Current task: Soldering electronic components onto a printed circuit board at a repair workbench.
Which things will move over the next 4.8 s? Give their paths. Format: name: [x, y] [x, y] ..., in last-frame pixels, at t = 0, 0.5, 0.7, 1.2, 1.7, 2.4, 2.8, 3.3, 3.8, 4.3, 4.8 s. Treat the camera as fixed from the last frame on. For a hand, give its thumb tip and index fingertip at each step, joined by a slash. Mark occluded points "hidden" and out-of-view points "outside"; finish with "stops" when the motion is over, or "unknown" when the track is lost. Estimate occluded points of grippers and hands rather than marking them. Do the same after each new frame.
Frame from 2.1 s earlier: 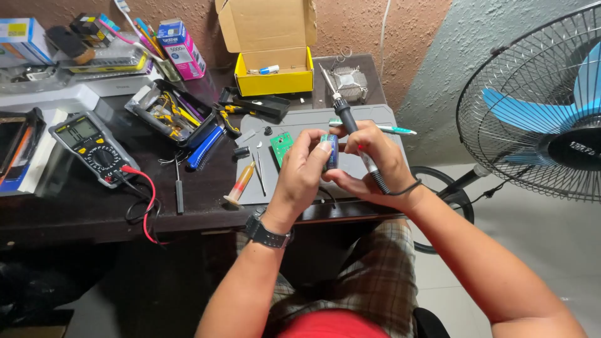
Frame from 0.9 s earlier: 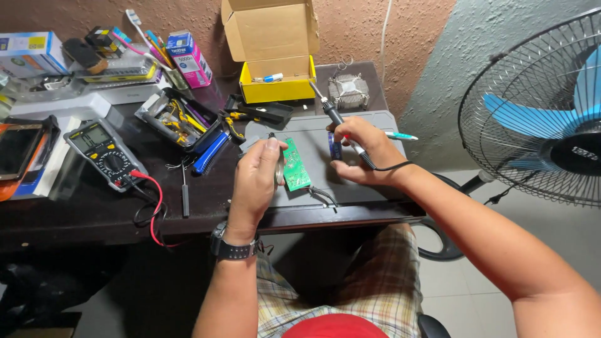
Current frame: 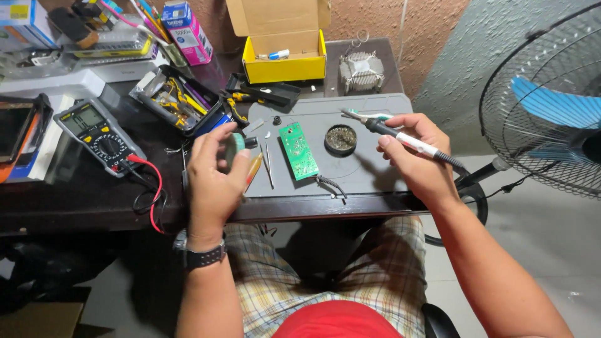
soldering iron with white handle: [396, 135] [382, 128] [382, 130] [383, 133] [426, 140] [404, 144] [407, 136] [407, 128] [408, 129] [436, 128] [437, 132]
round blue tin of soldering paste: [340, 141] [340, 141] [340, 141] [340, 141] [340, 141] [340, 141] [339, 140] [326, 113] [329, 118] [332, 125] [334, 133]
round metal tin lid: [235, 148] [208, 170] [213, 170] [225, 155] [318, 109] [331, 113] [333, 113] hidden hidden hidden hidden
green and white toothbrush: [377, 116] [377, 116] [377, 116] [377, 116] [377, 116] [377, 116] [377, 116] [377, 116] [377, 116] [396, 130] [360, 74]
left hand: [243, 153]/[234, 126] [192, 159]/[205, 150] [210, 157]/[210, 148] [236, 170]/[211, 136] [324, 128]/[323, 90] [349, 142]/[329, 109] [347, 152]/[328, 106] [329, 127]/[320, 79] [334, 130]/[323, 85] [363, 129]/[364, 117] [335, 93]/[333, 74]
right hand: [383, 139]/[386, 124] [377, 127]/[378, 125] [378, 127]/[379, 124] [374, 132]/[376, 129] [418, 133]/[418, 131] [395, 138]/[401, 132] [400, 130]/[406, 125] [400, 123]/[406, 119] [402, 123]/[408, 118] [428, 121]/[439, 114] [430, 125]/[439, 115]

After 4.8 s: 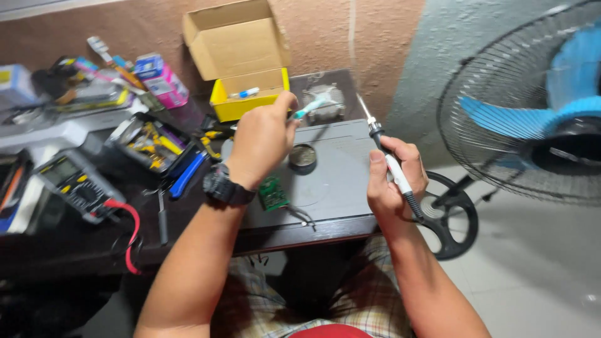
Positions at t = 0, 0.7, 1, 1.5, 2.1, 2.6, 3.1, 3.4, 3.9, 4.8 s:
soldering iron with white handle: [387, 155] [300, 162] [302, 168] [297, 167] [359, 114] [337, 135] [369, 116] [368, 114] [365, 117] [344, 165]
green and white toothbrush: [305, 111] [4, 92] [43, 28] hidden hidden hidden hidden hidden hidden hidden
left hand: [297, 124]/[293, 108] [59, 84]/[49, 73] [79, 29]/[71, 18] [119, 65]/[116, 49] [226, 121]/[231, 102] [242, 127]/[248, 115] [297, 182]/[290, 138] [288, 163]/[291, 122] [260, 142]/[264, 122] [242, 143]/[243, 134]
right hand: [380, 149]/[386, 139] [287, 160]/[288, 150] [289, 163]/[288, 155] [285, 164]/[284, 156] [351, 112]/[354, 106] [329, 135]/[333, 140] [358, 112]/[362, 107] [356, 109]/[362, 103] [353, 115]/[360, 110] [341, 154]/[342, 158]

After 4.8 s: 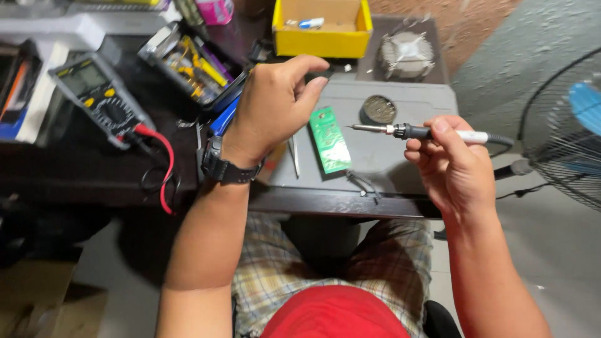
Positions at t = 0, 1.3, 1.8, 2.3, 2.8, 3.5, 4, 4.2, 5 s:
soldering iron with white handle: [434, 134] [409, 151] [430, 147] [411, 148] [387, 133] [426, 145] [434, 132] [424, 135] [414, 148]
short piece of solder wire: [186, 123] hidden [249, 124] [373, 162] [352, 147] [309, 159] [324, 159] stops
left hand: [321, 83]/[325, 72] [177, 117]/[190, 119] [243, 132]/[251, 118] [363, 170]/[371, 161] [336, 145]/[342, 140] [303, 161]/[307, 156] [316, 160]/[316, 164] stops
right hand: [436, 121]/[432, 126] [401, 149]/[407, 144] [428, 140]/[426, 133] [379, 160]/[396, 142] [360, 143]/[370, 126] [431, 143]/[420, 122] [436, 121]/[428, 126] [419, 124]/[418, 130] [401, 139]/[402, 144]

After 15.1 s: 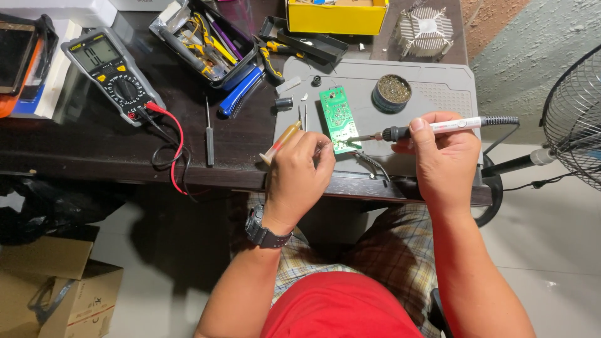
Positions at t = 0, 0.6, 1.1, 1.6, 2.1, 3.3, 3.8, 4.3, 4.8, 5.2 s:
soldering iron with white handle: [423, 129] [422, 129] [421, 133] [421, 133] [421, 133] [418, 100] [415, 105] stops
right hand: [413, 119]/[413, 126] [414, 120]/[414, 127] [414, 123]/[416, 127] [412, 124]/[414, 128] [413, 123]/[414, 128] [414, 85]/[413, 101] [409, 90]/[410, 104] stops

